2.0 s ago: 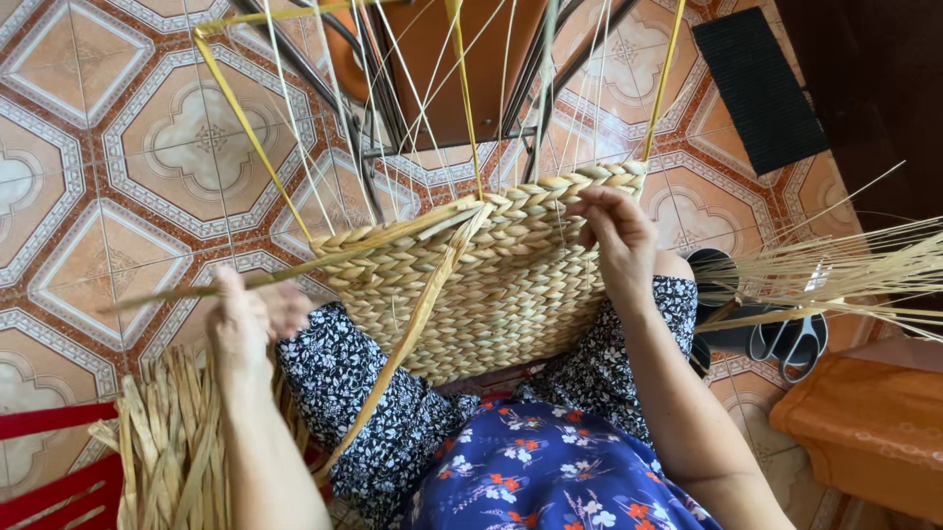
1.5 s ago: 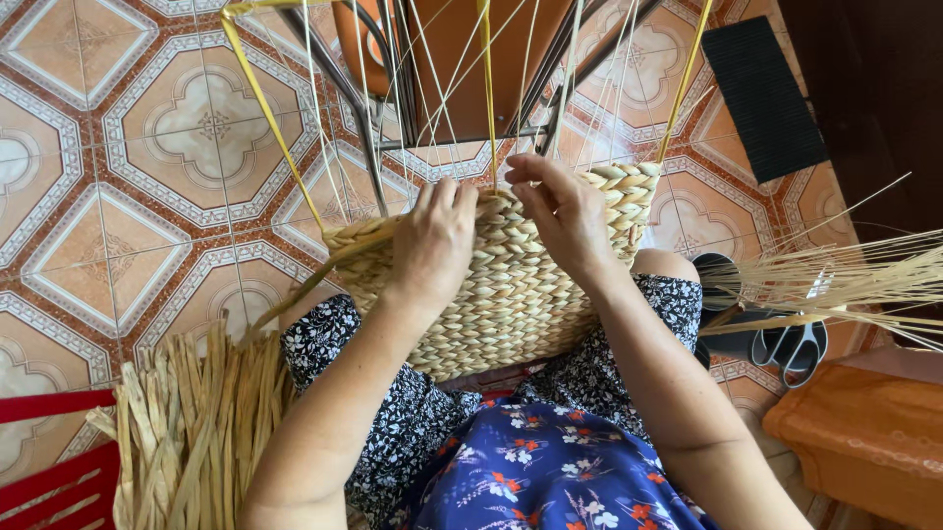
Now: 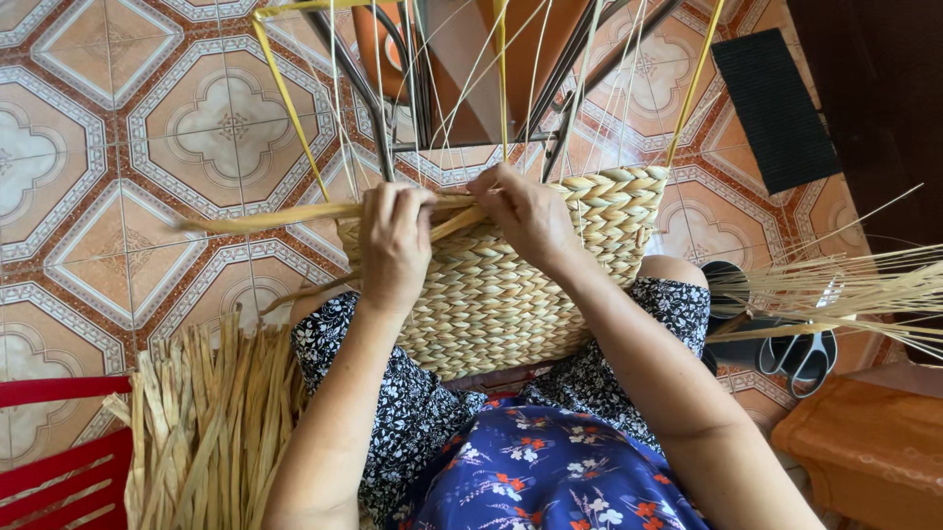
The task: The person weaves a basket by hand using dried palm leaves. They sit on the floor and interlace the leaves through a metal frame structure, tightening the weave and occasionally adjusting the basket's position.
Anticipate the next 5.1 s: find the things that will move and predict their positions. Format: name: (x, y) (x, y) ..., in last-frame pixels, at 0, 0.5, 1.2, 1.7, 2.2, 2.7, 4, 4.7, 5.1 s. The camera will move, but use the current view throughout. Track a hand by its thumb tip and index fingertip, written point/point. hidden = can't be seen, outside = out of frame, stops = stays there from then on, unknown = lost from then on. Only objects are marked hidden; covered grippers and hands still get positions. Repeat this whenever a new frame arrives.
greenish dried palm leaf strip: (332, 284) hidden hidden (354, 204) (325, 185) (309, 140) (314, 167) (288, 274) (275, 232)
tan dried palm leaf strip: (317, 212) (446, 212) (339, 222) (424, 242) (350, 262) (319, 166) (393, 228) (327, 256) (354, 247)
left hand: (432, 198)/(431, 193) (423, 231)/(433, 216) (433, 160)/(454, 167) (397, 218)/(385, 211) (436, 224)/(429, 200) (427, 216)/(413, 211) (392, 240)/(370, 226) (425, 258)/(407, 238) (393, 275)/(386, 267)
right hand: (485, 192)/(484, 187) (480, 204)/(479, 184) (477, 180)/(479, 174) (468, 185)/(468, 178) (474, 175)/(478, 169) (448, 194)/(451, 188) (444, 190)/(447, 181) (448, 185)/(448, 171) (430, 225)/(416, 194)

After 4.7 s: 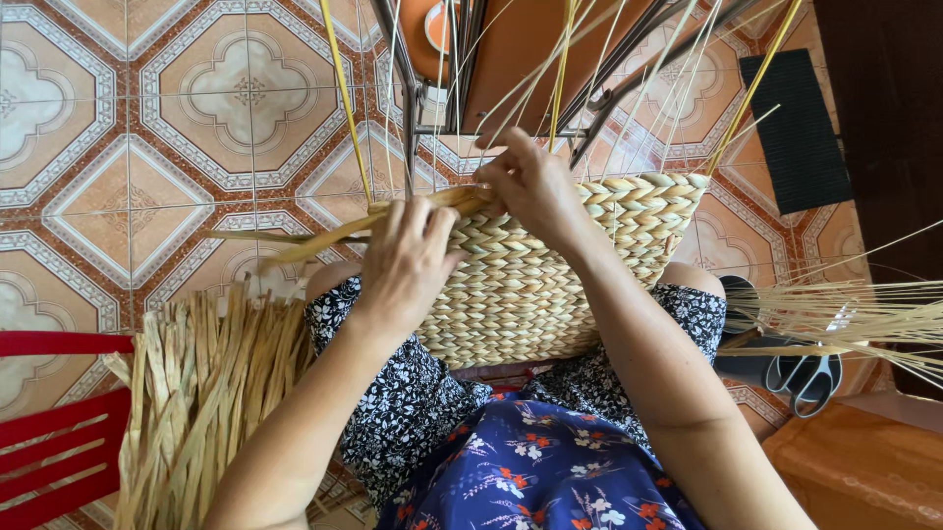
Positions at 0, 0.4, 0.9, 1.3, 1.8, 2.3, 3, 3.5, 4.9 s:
greenish dried palm leaf strip: (317, 240) (308, 195) (296, 137) (431, 235) (414, 202) (377, 213) (324, 231) (358, 271) (330, 122)
tan dried palm leaf strip: (354, 227) (382, 221) (415, 205) (420, 217) (427, 232) (428, 228) (342, 155) (179, 184) hidden
left hand: (455, 240)/(440, 217) (418, 254)/(413, 245) (391, 205)/(377, 200) (457, 167)/(456, 165) (408, 204)/(387, 173) (422, 244)/(432, 203) (433, 176)/(440, 170) (340, 192)/(345, 106) (413, 153)/(420, 163)
right hand: (487, 169)/(488, 154) (466, 206)/(457, 173) (470, 181)/(472, 172) (486, 178)/(483, 169) (458, 193)/(454, 184) (472, 177)/(475, 169) (456, 178)/(452, 163) (449, 181)/(445, 174) (443, 179)/(439, 162)

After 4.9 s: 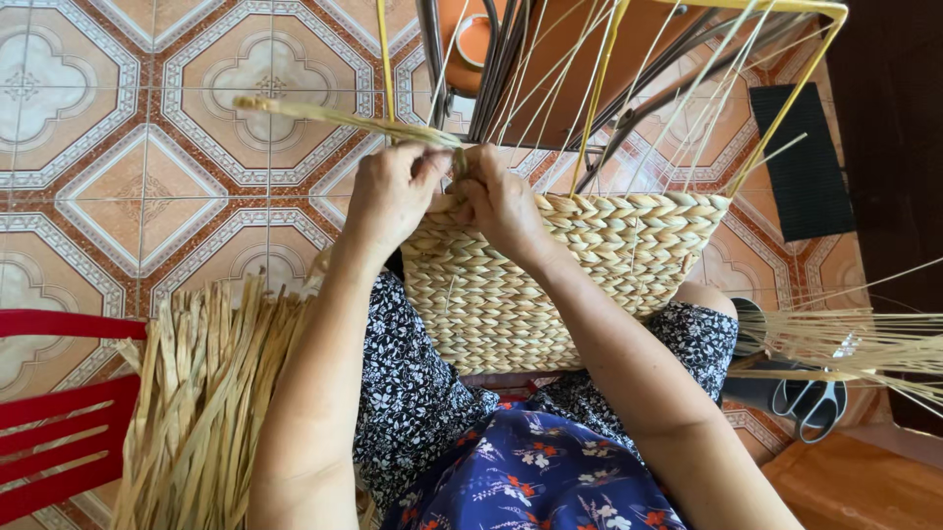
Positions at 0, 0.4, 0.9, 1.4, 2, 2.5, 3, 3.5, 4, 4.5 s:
greenish dried palm leaf strip: (361, 121) (361, 130) hidden hidden (376, 236) (377, 252) (355, 206) (408, 101) (312, 190) (292, 214)
tan dried palm leaf strip: hidden hidden (333, 232) (319, 129) (286, 184) (371, 208) (360, 223) (392, 237) (390, 234) (368, 226)
left hand: (441, 155)/(446, 165) (415, 195)/(407, 158) (418, 235)/(414, 196) (415, 195)/(401, 200) (340, 155)/(359, 113) (367, 211)/(351, 202) (348, 210)/(334, 201) (380, 164)/(403, 155) (289, 196)/(317, 206) (412, 237)/(410, 231)
right hand: (465, 183)/(463, 166) (443, 188)/(441, 185) (452, 172)/(458, 163) (434, 184)/(439, 178) (432, 177)/(431, 180) (427, 183)/(431, 174) (406, 205)/(405, 195) (419, 174)/(424, 169) (389, 161)/(390, 155) (369, 195)/(381, 186)

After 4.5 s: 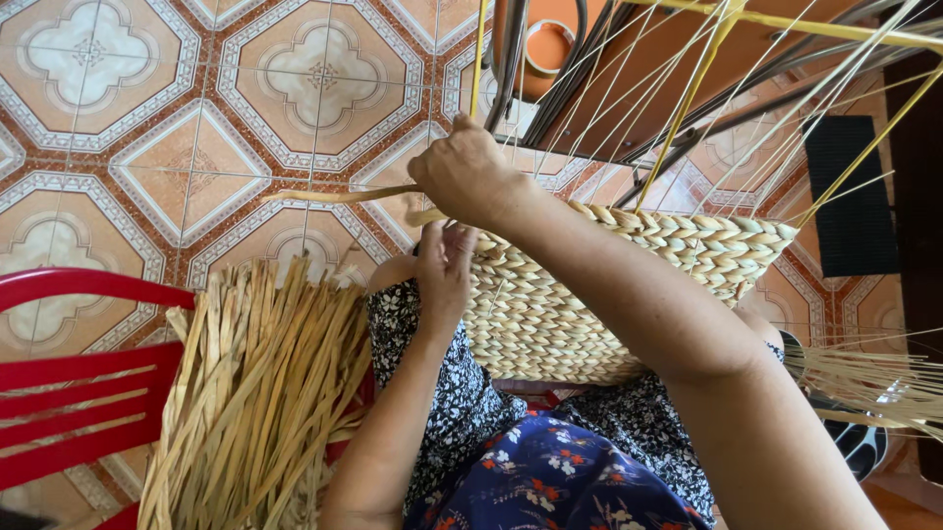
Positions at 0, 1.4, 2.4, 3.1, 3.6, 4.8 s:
greenish dried palm leaf strip: (354, 196) (564, 151) (497, 175) (502, 279) (503, 271) (470, 293)
tan dried palm leaf strip: (424, 216) (359, 204) hidden (549, 313) (517, 201) hidden
left hand: (467, 232)/(463, 225) (464, 190)/(469, 175) (473, 194)/(475, 189) (490, 186)/(494, 179) (483, 172)/(492, 175) (505, 185)/(507, 186)
right hand: (431, 185)/(443, 178) (521, 209)/(507, 199) (530, 164)/(524, 164) (516, 202)/(525, 171) (539, 216)/(554, 207) (525, 223)/(525, 213)

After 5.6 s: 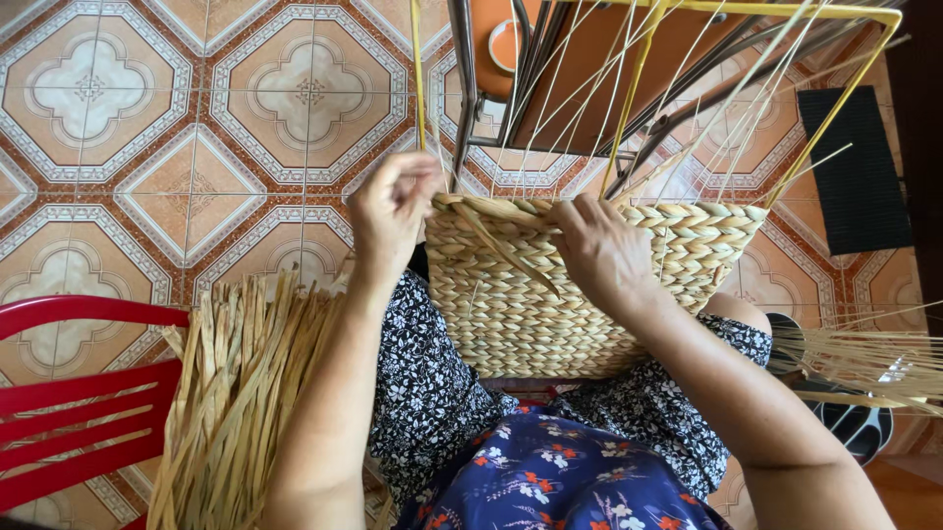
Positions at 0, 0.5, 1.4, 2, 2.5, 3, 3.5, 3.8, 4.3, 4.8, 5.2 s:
tan dried palm leaf strip: (516, 215) hidden hidden hidden hidden hidden hidden hidden hidden hidden (594, 246)
left hand: (438, 174)/(438, 169) (484, 198)/(482, 192) (480, 184)/(483, 170) (506, 204)/(511, 198) (493, 186)/(497, 179) (514, 191)/(525, 181) (490, 185)/(493, 168) (517, 206)/(522, 181) (515, 183)/(524, 177) (529, 170)/(532, 173) (295, 273)/(289, 266)
right hand: (552, 232)/(555, 217) (535, 201)/(526, 185) (545, 205)/(562, 200) (563, 236)/(562, 221) (539, 171)/(534, 166) (559, 213)/(582, 193) (567, 245)/(545, 227) (568, 209)/(560, 200) (525, 201)/(529, 192) (568, 205)/(580, 198) (657, 237)/(656, 229)

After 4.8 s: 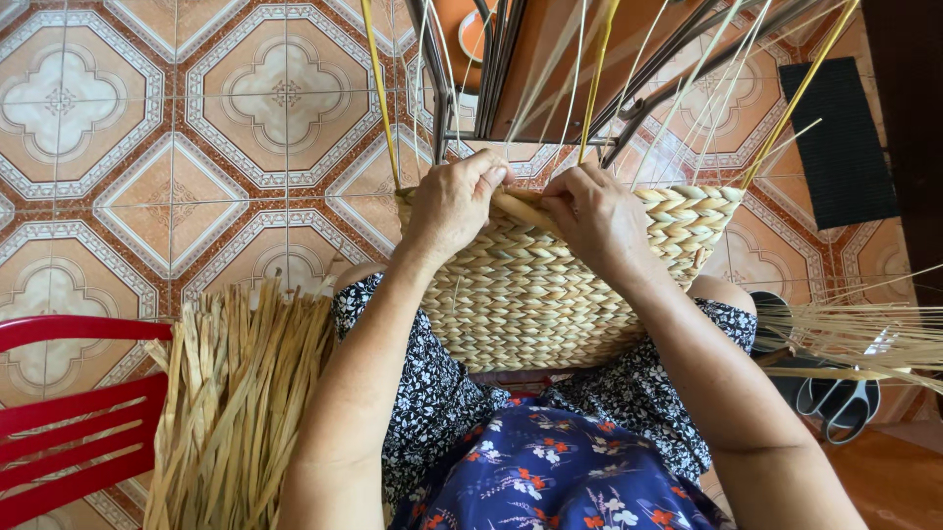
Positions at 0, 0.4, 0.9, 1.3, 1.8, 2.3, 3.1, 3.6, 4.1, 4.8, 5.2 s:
long pale dried palm leaf strip: hidden hidden hidden (259, 367) (355, 313) (788, 284) (687, 259) (677, 257) (698, 277) (600, 290) (603, 284)
left hand: (505, 169)/(509, 172) (278, 285)/(271, 278) (280, 381)/(275, 378) (249, 367)/(244, 366) (370, 317)/(369, 303) (502, 262)/(503, 243) (494, 215)/(492, 214) (500, 194)/(493, 191) (521, 201)/(516, 198) (526, 191)/(528, 189) (497, 173)/(496, 170)
right hand: (546, 201)/(557, 194) (636, 229)/(634, 221) (642, 272)/(634, 264) (661, 273)/(655, 267) (559, 302)/(546, 269) (883, 261)/(877, 264) (512, 212)/(522, 190) (507, 207)/(519, 192) (552, 208)/(555, 196) (560, 217)/(568, 188) (591, 210)/(610, 197)

